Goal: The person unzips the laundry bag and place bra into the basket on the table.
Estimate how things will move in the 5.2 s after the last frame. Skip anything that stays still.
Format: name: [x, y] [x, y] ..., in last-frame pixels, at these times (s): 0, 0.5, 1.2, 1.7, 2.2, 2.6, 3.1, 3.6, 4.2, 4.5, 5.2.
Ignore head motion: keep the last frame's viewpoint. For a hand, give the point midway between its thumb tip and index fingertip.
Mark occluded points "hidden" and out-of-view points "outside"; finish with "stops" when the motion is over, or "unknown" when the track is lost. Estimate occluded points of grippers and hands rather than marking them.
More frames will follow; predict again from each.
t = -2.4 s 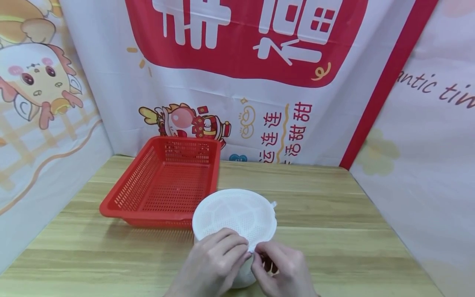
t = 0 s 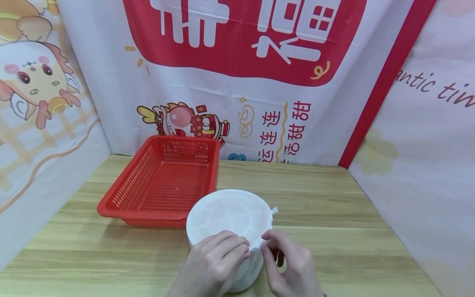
left hand: [247, 252] [247, 252] [247, 249] [246, 250] [246, 249] [247, 250] [248, 250] [248, 251] [244, 244] [239, 242] [218, 234]
right hand: [260, 242] [256, 245] [257, 244] [259, 242] [257, 248] [261, 248] [264, 248] [265, 244] [269, 238] stops

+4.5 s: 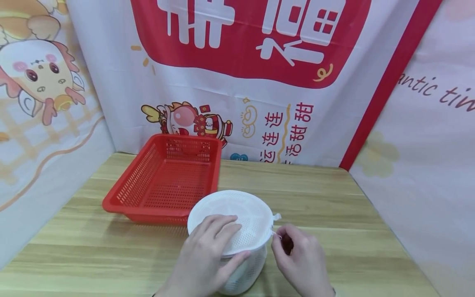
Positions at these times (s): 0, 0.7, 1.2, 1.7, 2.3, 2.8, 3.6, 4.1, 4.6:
left hand: [242, 240] [222, 232] [204, 226] [201, 228] [201, 234] [204, 235] [207, 234] [208, 235] [211, 235]
right hand: [272, 239] [271, 240] [262, 220] [244, 222] [233, 231] [221, 237] [223, 253] [227, 246] [242, 234]

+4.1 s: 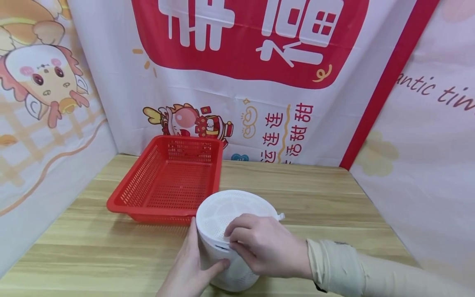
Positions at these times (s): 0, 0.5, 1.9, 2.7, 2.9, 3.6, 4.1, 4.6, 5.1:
right hand: [228, 244] [243, 231] [321, 217] [325, 237] [325, 241] [316, 254] [296, 232] [277, 230] [268, 238]

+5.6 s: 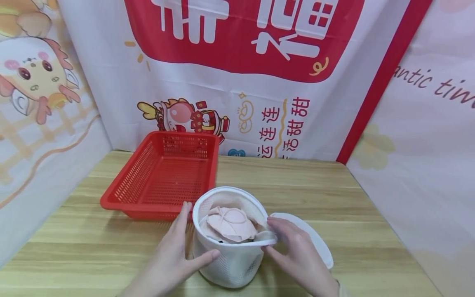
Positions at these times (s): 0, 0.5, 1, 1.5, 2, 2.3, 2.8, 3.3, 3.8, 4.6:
left hand: [202, 223] [203, 210] [224, 209] [232, 205] [232, 216] [231, 221] [230, 220] [235, 231] [233, 232] [232, 223]
right hand: [261, 233] [260, 235] [255, 242] [254, 243] [257, 244] [256, 244] stops

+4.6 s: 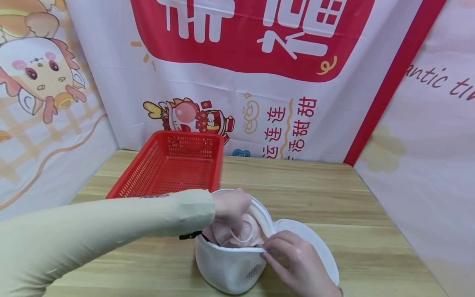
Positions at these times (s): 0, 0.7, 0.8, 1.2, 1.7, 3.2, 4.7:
pale pink bra: [237, 231] [237, 225] [237, 224] [235, 221] [233, 218] [222, 190] [199, 162]
left hand: [236, 226] [233, 217] [233, 217] [233, 212] [229, 210] [219, 183] [194, 156]

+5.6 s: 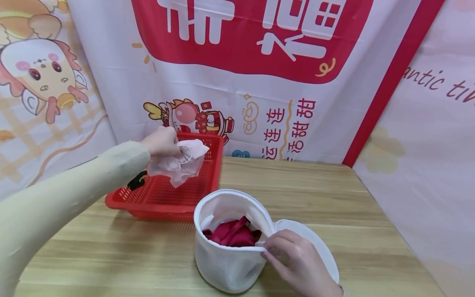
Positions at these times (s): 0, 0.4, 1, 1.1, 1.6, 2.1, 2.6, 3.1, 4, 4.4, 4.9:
pale pink bra: [180, 162] [181, 164] [182, 175] [182, 176] [173, 181] stops

